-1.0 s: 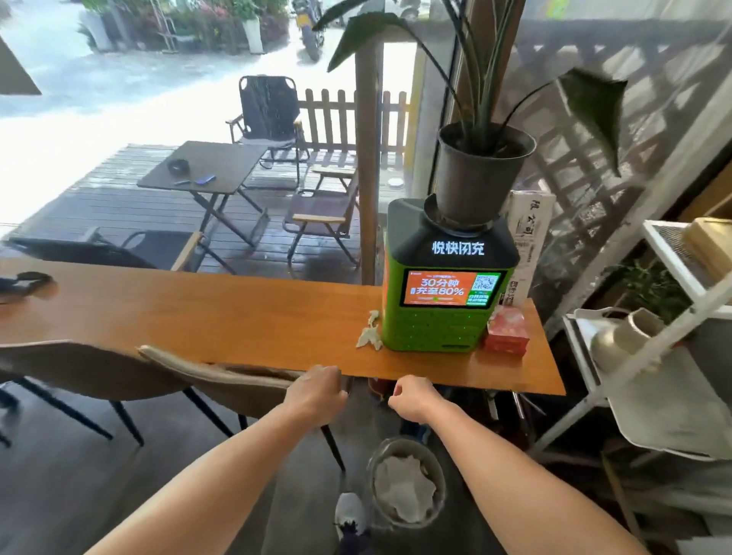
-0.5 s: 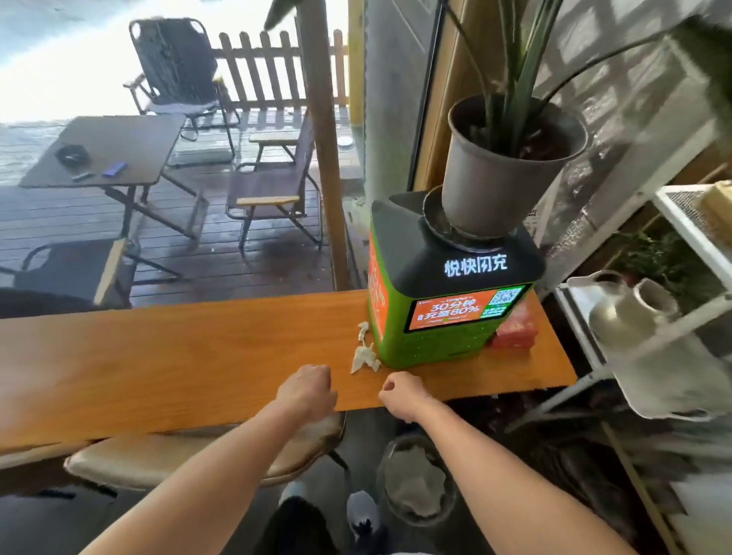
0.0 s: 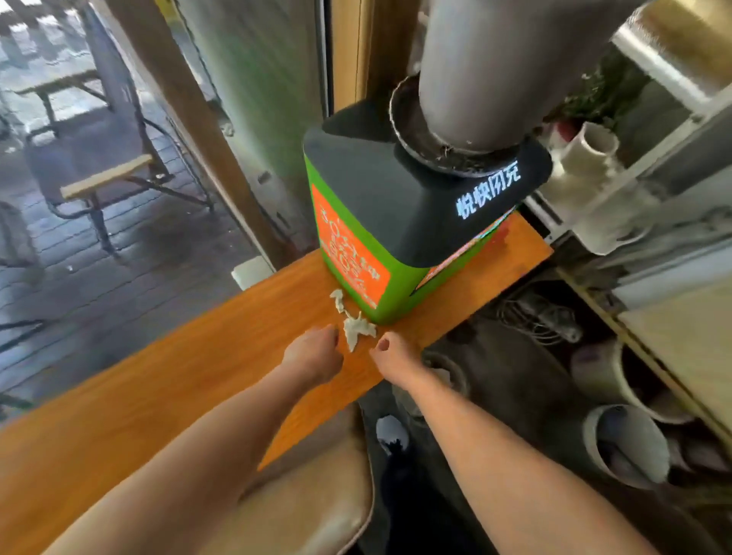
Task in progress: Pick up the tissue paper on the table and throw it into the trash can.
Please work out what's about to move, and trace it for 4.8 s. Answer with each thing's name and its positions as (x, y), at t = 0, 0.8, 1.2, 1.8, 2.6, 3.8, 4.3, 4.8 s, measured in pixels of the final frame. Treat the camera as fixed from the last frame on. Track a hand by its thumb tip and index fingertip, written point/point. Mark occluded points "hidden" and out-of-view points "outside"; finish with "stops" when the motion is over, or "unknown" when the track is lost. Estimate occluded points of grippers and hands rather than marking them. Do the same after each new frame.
small white tissue scrap: (337, 300) (331, 314) hidden hidden hidden hidden hidden hidden
narrow white tissue piece: (351, 336) (344, 338) (330, 370) (321, 374) hidden hidden hidden hidden
crumpled white tissue piece: (364, 326) (364, 326) (364, 326) (364, 326) (364, 326) (368, 345) (412, 382) (458, 419)
left hand: (335, 349)/(333, 343) (335, 312)/(333, 306) (310, 343)/(306, 343) (298, 363)/(308, 352) (311, 348)/(317, 354) (322, 343)/(329, 338) (341, 362)/(345, 365) (427, 406)/(434, 409)
right hand: (369, 350)/(375, 354) (346, 346)/(347, 350) (342, 371)/(341, 365) (330, 380)/(337, 359) (350, 365)/(337, 372) (369, 347)/(372, 346) (389, 373)/(387, 377) (453, 422)/(453, 412)

